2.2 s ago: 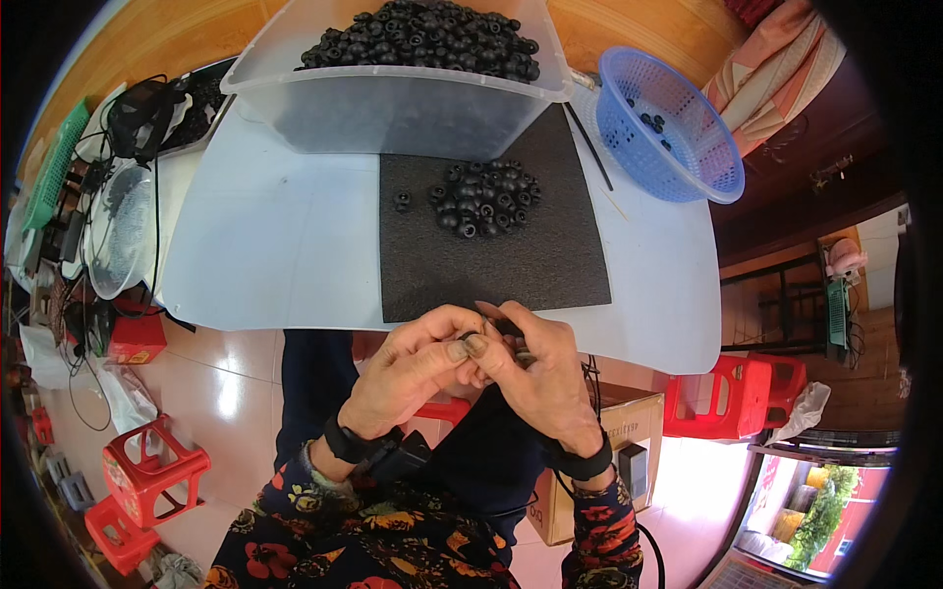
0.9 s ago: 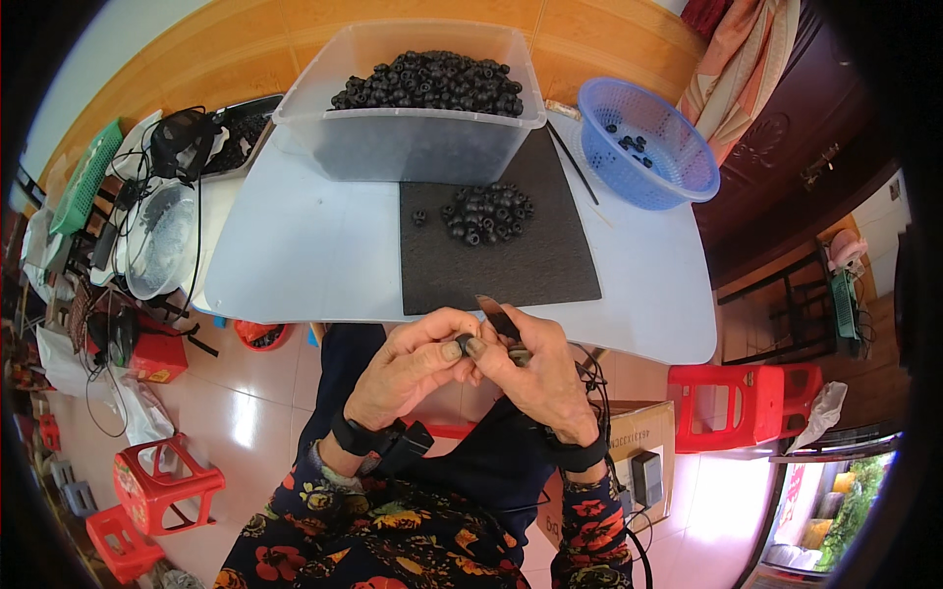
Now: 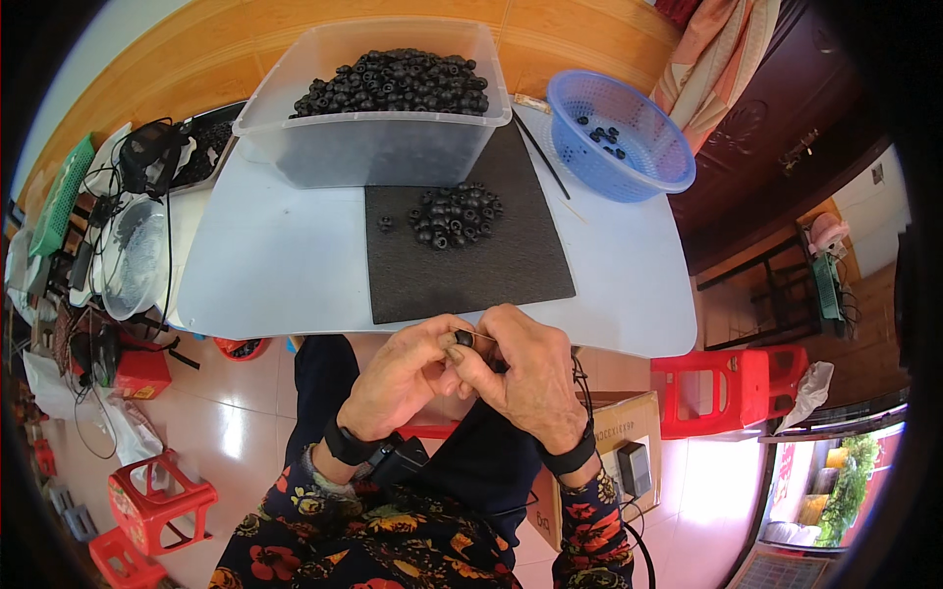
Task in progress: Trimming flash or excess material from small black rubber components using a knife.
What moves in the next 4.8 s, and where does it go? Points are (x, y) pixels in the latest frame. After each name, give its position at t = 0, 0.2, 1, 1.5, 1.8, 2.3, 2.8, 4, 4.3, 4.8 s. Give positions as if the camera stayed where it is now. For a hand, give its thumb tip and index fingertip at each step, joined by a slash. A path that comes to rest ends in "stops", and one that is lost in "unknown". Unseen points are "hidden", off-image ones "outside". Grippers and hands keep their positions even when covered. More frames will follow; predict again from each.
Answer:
small knife with pale green handle: (494, 346) (494, 352) (522, 416) (636, 429) (622, 416) (577, 310) (414, 231) (456, 329) (471, 346) (496, 350)
small black rubber bead: (463, 339) (465, 338) (489, 287) (638, 143) (615, 135) hidden hidden hidden hidden hidden
small black rubber bead: (386, 224) (386, 224) (386, 224) (386, 224) (386, 224) (386, 224) (386, 224) (437, 304) (438, 310) (463, 324)
left hand: (447, 338)/(479, 340) (448, 336)/(481, 341) (471, 282)/(492, 292) (631, 136)/(636, 149) (612, 130)/(614, 139) (513, 267)/(535, 275) (378, 314)/(398, 316) (422, 308)/(438, 294) (430, 315)/(446, 308) (462, 337)/(468, 316)
right hand: (453, 353)/(490, 347) (456, 355)/(489, 349) (479, 396)/(502, 401) (669, 416)/(624, 425) (657, 398)/(615, 415) (562, 294)/(554, 303) (413, 239)/(416, 222) (434, 320)/(447, 296) (449, 332)/(458, 307) (476, 319)/(471, 329)

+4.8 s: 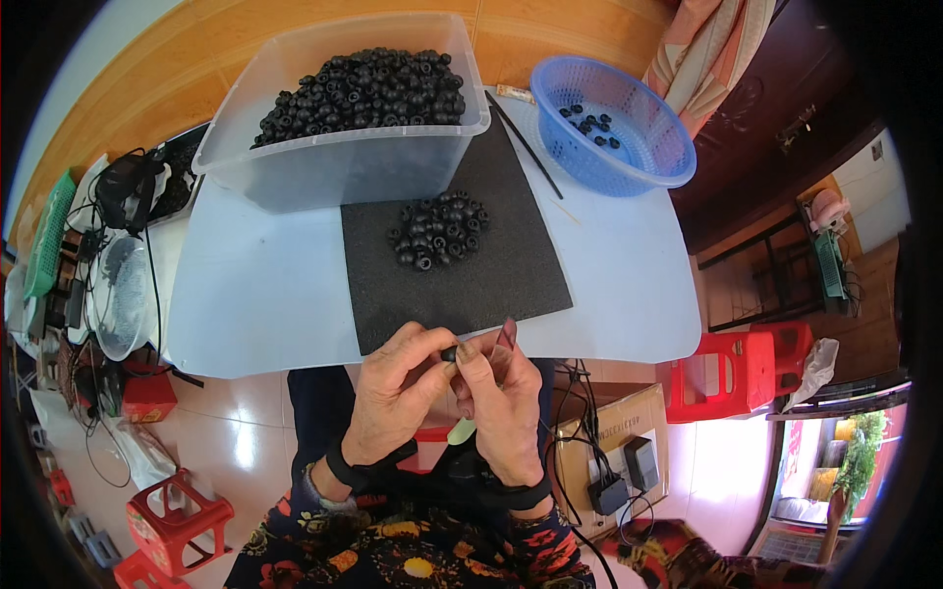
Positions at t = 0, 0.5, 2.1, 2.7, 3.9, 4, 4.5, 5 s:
small knife with pale green handle: (486, 377) (487, 379) (474, 367) (470, 364) (467, 360) (461, 367) (474, 362) (475, 370)
left hand: (450, 366)/(454, 344) (449, 369)/(455, 348) (441, 368)/(450, 347) (433, 362)/(444, 340) (433, 364)/(444, 341) (432, 363)/(442, 343) (422, 355)/(446, 347) (429, 368)/(455, 360)
right hand: (463, 347)/(460, 356) (472, 351)/(459, 357) (440, 370)/(472, 368) (436, 363)/(469, 364) (432, 365)/(467, 364) (429, 365)/(462, 364) (431, 385)/(474, 368) (437, 388)/(473, 370)

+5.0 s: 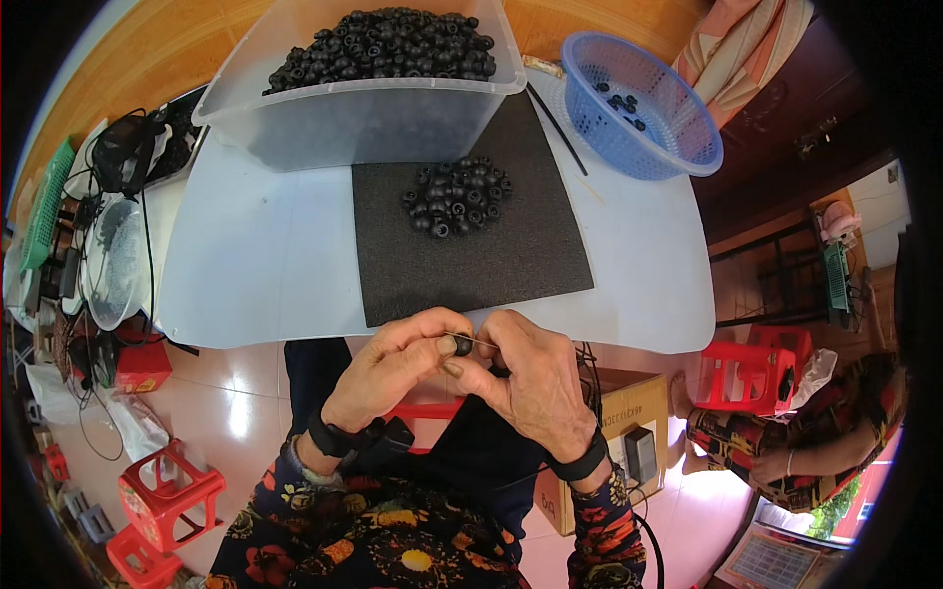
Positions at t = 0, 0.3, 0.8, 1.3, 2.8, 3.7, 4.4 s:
small knife with pale green handle: (492, 349) (489, 352) (491, 356) (524, 344) (506, 337) (501, 352) (503, 349)
left hand: (442, 344)/(470, 336) (448, 342)/(475, 343) (451, 342)/(478, 346) (458, 348)/(476, 333) (442, 341)/(478, 329) (454, 342)/(486, 349) (452, 339)/(482, 343)
right hand: (450, 367)/(489, 348) (451, 360)/(489, 347) (450, 366)/(492, 349) (482, 334)/(483, 331) (467, 346)/(490, 346) (456, 366)/(496, 355) (455, 360)/(497, 355)

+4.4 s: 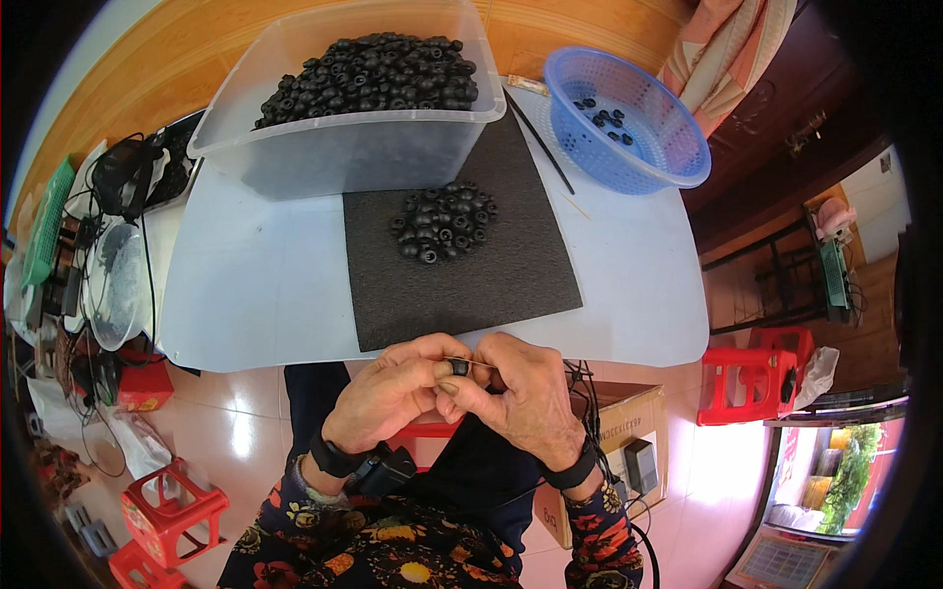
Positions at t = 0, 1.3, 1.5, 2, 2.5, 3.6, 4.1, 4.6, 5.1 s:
small knife with pale green handle: (491, 370) (473, 373) (476, 368) (465, 377) (471, 364) (471, 347) (487, 353) (490, 363) (486, 362)
small black rubber bead: (458, 367) (446, 360) (442, 364) (441, 360) (434, 364) (437, 357) (454, 364) stops
left hand: (442, 361)/(471, 364) (432, 359)/(455, 361) (429, 362)/(452, 359) (428, 359)/(452, 361) (424, 374)/(444, 363) (420, 355)/(455, 351) (437, 359)/(472, 358) stops
right hand: (444, 381)/(485, 375) (430, 384)/(469, 373) (432, 381)/(471, 370) (433, 378)/(470, 368) (440, 364)/(446, 366) (464, 352)/(469, 354) (464, 374)/(484, 355) (460, 380)/(494, 367) (456, 381)/(493, 370)

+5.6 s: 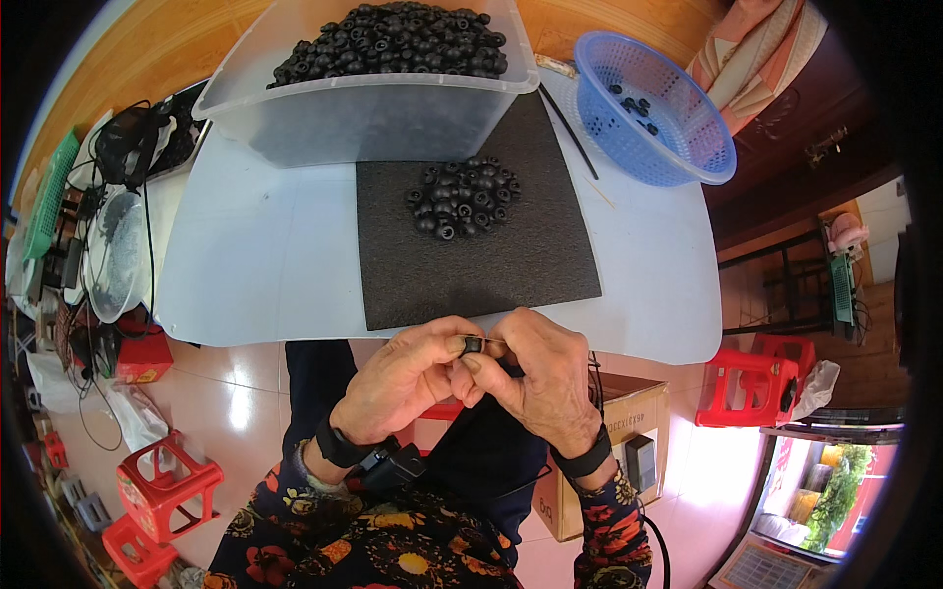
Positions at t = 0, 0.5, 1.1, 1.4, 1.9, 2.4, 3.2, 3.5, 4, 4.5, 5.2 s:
small black rubber bead: (473, 345) (470, 339) (465, 334) (461, 338) (467, 342) (458, 340) (453, 339) (463, 354) stops
left hand: (452, 339)/(487, 342) (448, 334)/(486, 332) (444, 331)/(477, 329) (443, 334)/(477, 332) (459, 351)/(484, 333) (458, 352)/(471, 329) (436, 335)/(469, 333) (444, 347)/(480, 353) (448, 346)/(479, 348) stops
right hand: (464, 361)/(502, 348) (465, 351)/(503, 347) (473, 346)/(498, 347) (477, 336)/(484, 339) (483, 335)/(478, 341) (465, 335)/(468, 332) (467, 348)/(483, 346) (455, 376)/(492, 359) (456, 370)/(496, 357) stops

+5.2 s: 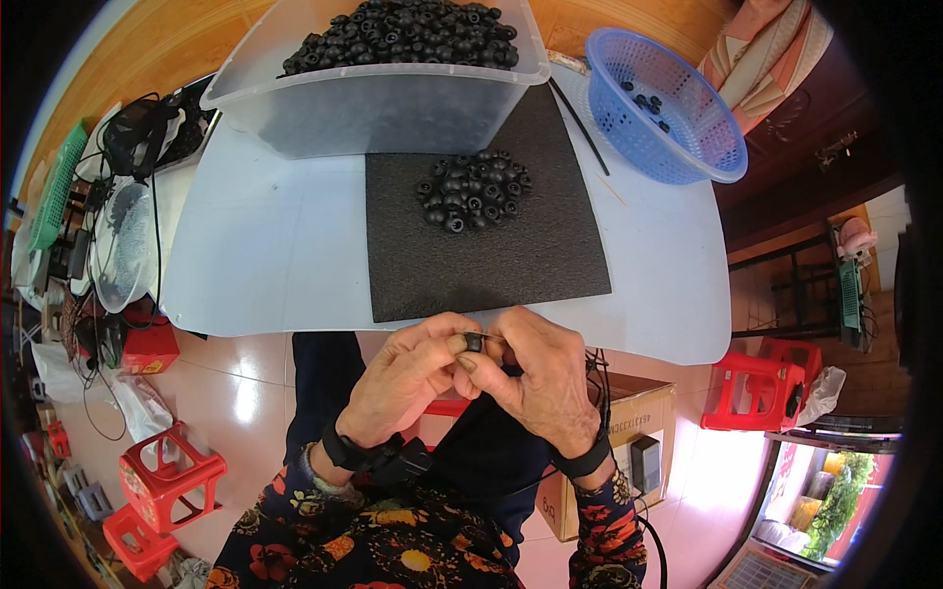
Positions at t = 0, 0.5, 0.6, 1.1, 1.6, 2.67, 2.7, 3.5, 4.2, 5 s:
small knife with pale green handle: (497, 340) (489, 353) (497, 344) (492, 349) (513, 337) (518, 363) (517, 363) (544, 396) (602, 402) (586, 440)
small black rubber bead: (473, 342) (468, 339) (470, 341) (469, 334) (463, 342) (469, 366) (469, 367) (499, 365) (623, 218) hidden
left hand: (451, 335)/(484, 336) (448, 336)/(476, 331) (448, 337)/(476, 332) (450, 332)/(478, 327) (449, 342)/(482, 334) (457, 360)/(485, 356) (457, 362)/(485, 357) (483, 371)/(514, 366) (611, 215)/(626, 220) (650, 85)/(651, 96)
right hand: (460, 357)/(503, 352) (455, 361)/(496, 356) (462, 356)/(502, 351) (463, 350)/(496, 350) (478, 336)/(483, 329) (473, 377)/(472, 349) (473, 376)/(472, 350) (514, 354)/(504, 348) (606, 369)/(610, 348) (584, 416)/(586, 401)

